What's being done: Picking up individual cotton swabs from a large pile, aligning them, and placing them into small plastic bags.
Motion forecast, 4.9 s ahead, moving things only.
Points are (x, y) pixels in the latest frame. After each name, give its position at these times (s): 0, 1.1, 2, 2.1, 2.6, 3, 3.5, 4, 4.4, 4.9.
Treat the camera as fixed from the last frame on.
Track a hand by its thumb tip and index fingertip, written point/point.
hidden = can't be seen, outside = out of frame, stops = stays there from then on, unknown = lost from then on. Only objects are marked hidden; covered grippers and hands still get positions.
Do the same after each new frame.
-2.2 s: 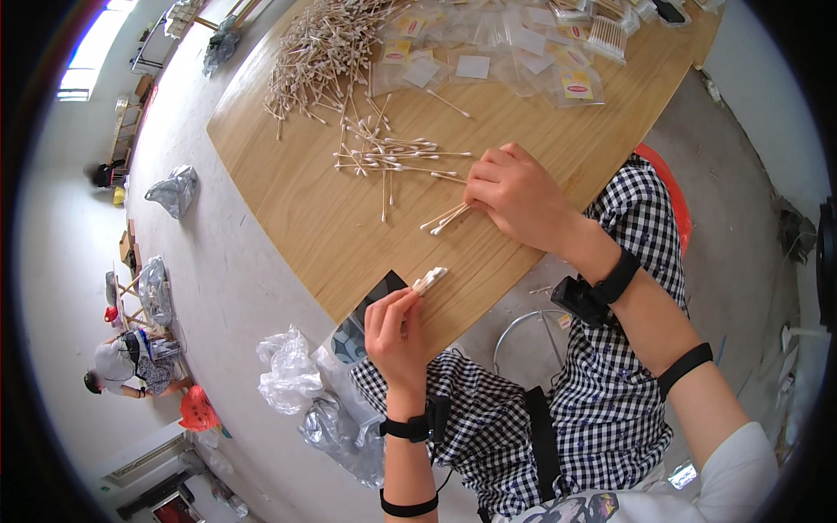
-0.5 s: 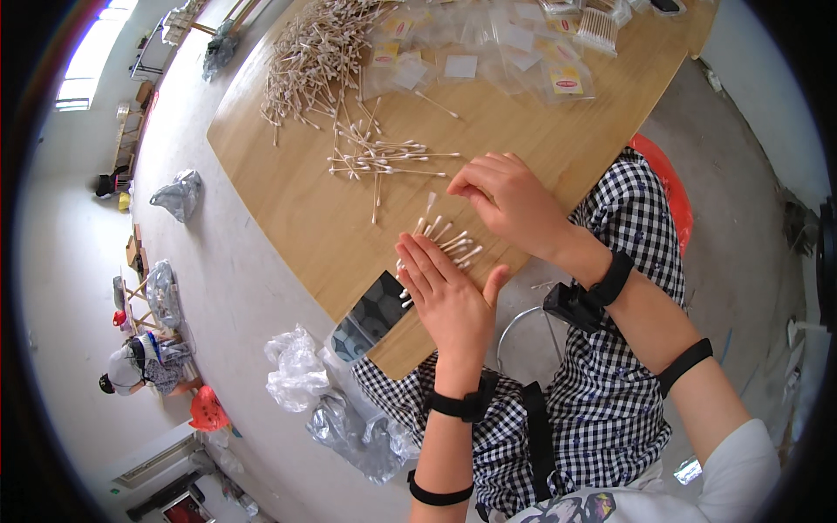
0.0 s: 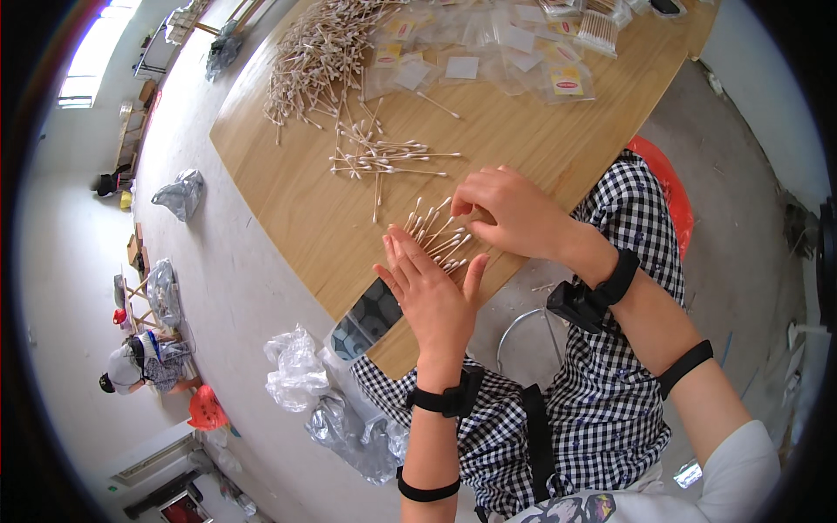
bunch of cotton swabs: (432, 243) hidden (436, 241) (434, 247) (429, 252) (424, 230) (420, 226) (428, 213) (434, 243) (431, 247)
single cotton swab: hidden (433, 219) (682, 158) (698, 177) hidden hidden hidden hidden hidden hidden
right hand: (472, 218)/(469, 211) (459, 208)/(449, 206) (702, 169)/(703, 161) (717, 187)/(717, 180) (503, 190)/(495, 177) (485, 215)/(482, 208) (480, 213)/(472, 204) (482, 211)/(472, 202) (472, 207)/(466, 191) (474, 180)/(452, 168)

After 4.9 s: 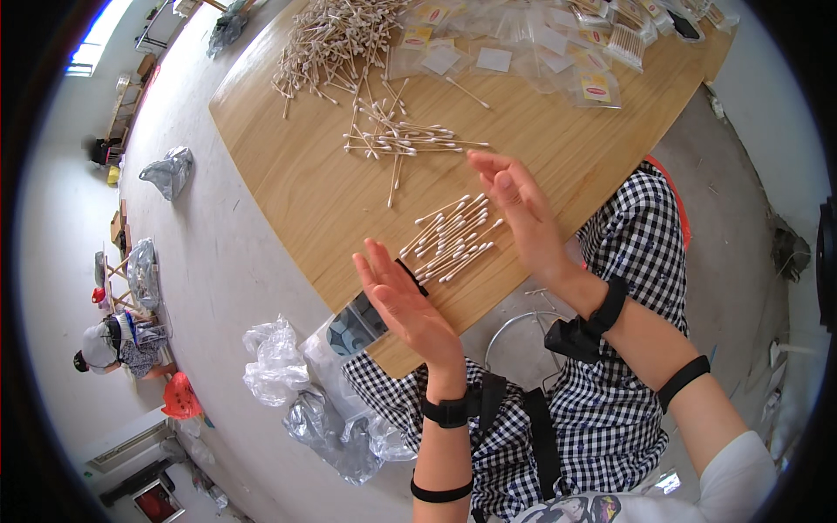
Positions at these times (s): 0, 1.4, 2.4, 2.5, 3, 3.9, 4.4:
bunch of cotton swabs: (451, 239) (459, 238) (460, 242) (462, 240) (446, 249) (468, 243) (454, 245)
single cotton swab: hidden (428, 207) (643, 147) (652, 153) (692, 190) hidden hidden
left hand: (372, 293)/(362, 252) (509, 255)/(427, 223) (427, 253)/(403, 197) (429, 254)/(408, 199) (422, 300)/(394, 250) (520, 273)/(443, 235) (397, 279)/(374, 241)
right hand: (506, 172)/(477, 160) (463, 211)/(463, 204) (667, 162)/(662, 156) (679, 167)/(675, 163) (711, 211)/(713, 203) (475, 180)/(468, 171) (478, 194)/(453, 176)

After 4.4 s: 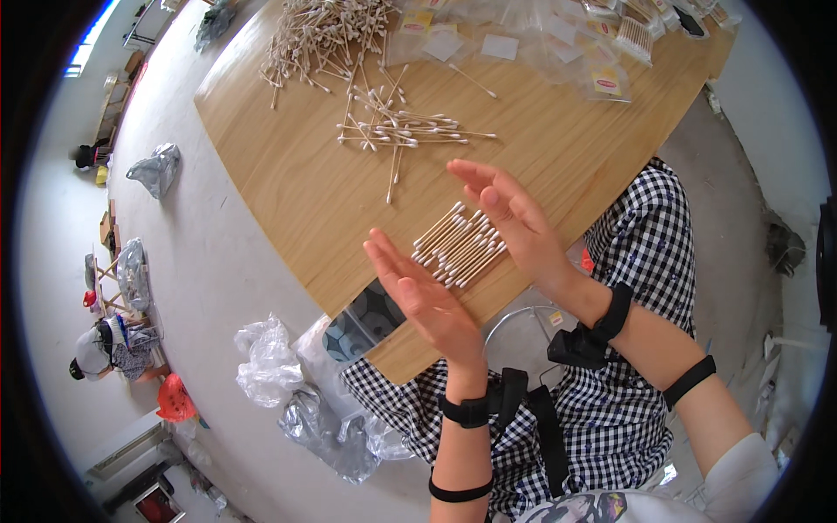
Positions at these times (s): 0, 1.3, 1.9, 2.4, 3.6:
left hand: (399, 282)/(371, 240) (526, 278)/(448, 242) (427, 335)/(374, 317) (520, 309)/(464, 269) (507, 268)/(419, 218)
right hand: (487, 190)/(456, 170) (534, 168)/(481, 154) (490, 233)/(488, 224) (480, 257)/(485, 247) (693, 173)/(697, 177)

